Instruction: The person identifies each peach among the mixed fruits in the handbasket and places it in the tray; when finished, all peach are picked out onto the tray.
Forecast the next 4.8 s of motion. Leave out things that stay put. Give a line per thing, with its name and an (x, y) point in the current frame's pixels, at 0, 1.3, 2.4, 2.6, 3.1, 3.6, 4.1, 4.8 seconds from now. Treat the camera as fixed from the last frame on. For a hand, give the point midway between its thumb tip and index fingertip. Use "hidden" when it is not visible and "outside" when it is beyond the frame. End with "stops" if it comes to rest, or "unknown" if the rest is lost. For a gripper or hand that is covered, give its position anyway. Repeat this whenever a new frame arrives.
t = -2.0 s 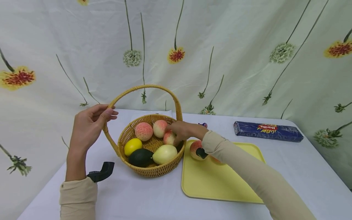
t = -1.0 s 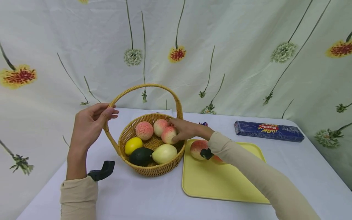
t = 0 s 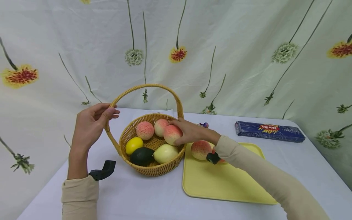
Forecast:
pink and cream peach: (173, 134) (176, 136) (186, 140) (187, 141) (195, 140) (202, 146) (209, 145) (222, 143)
right hand: (164, 133) (167, 134) (176, 137) (178, 138) (186, 138) (193, 144) (201, 144) (215, 142)

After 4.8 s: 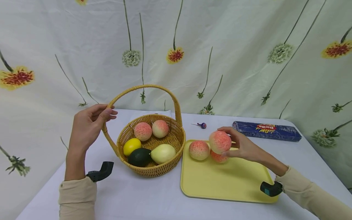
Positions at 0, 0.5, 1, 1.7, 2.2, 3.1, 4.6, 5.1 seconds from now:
pink and cream peach: (220, 142) (227, 142) (235, 141) (243, 147) (244, 149) (243, 152) stops
right hand: (212, 142) (219, 140) (227, 139) (234, 144) (235, 148) (235, 150) (234, 151) (223, 137)

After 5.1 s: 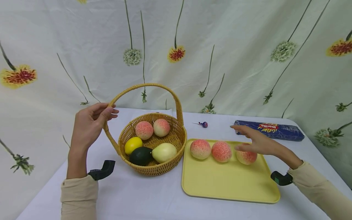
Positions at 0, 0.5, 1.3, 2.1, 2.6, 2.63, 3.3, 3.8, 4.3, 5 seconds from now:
right hand: (225, 136) (198, 131) (175, 132) (160, 130) (154, 127) (153, 127) (148, 123) (149, 124) (151, 125) (152, 125)

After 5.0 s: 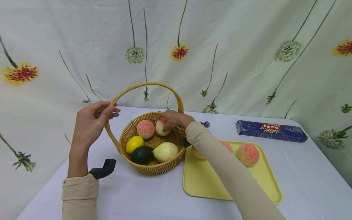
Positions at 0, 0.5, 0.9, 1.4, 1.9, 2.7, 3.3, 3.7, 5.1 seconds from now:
pink and cream peach: (163, 126) (164, 128) (164, 129) (164, 129) (163, 130) (162, 130) (162, 131) (164, 129) (172, 128)
right hand: (154, 124) (154, 126) (154, 127) (155, 127) (154, 128) (153, 128) (153, 128) (154, 125) (163, 124)

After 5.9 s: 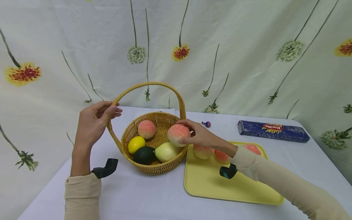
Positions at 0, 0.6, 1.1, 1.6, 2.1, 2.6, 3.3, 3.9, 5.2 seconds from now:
pink and cream peach: (179, 135) (187, 144) (195, 154) (202, 166) (205, 171) (204, 173) stops
right hand: (170, 132) (179, 141) (187, 151) (194, 162) (197, 168) (197, 169) (196, 168) (194, 164) (153, 132)

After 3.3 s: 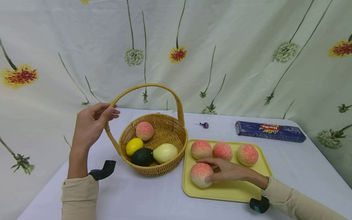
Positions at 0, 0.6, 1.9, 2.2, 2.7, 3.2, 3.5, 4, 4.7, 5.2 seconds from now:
pink and cream peach: (145, 131) (145, 131) (145, 131) (145, 131) (145, 131) (145, 131) (144, 130) (144, 130) (148, 133) (151, 137)
right hand: (194, 169) (192, 165) (151, 133) (146, 130) (141, 127) (136, 125) (137, 127) (136, 129) (142, 131) (145, 133)

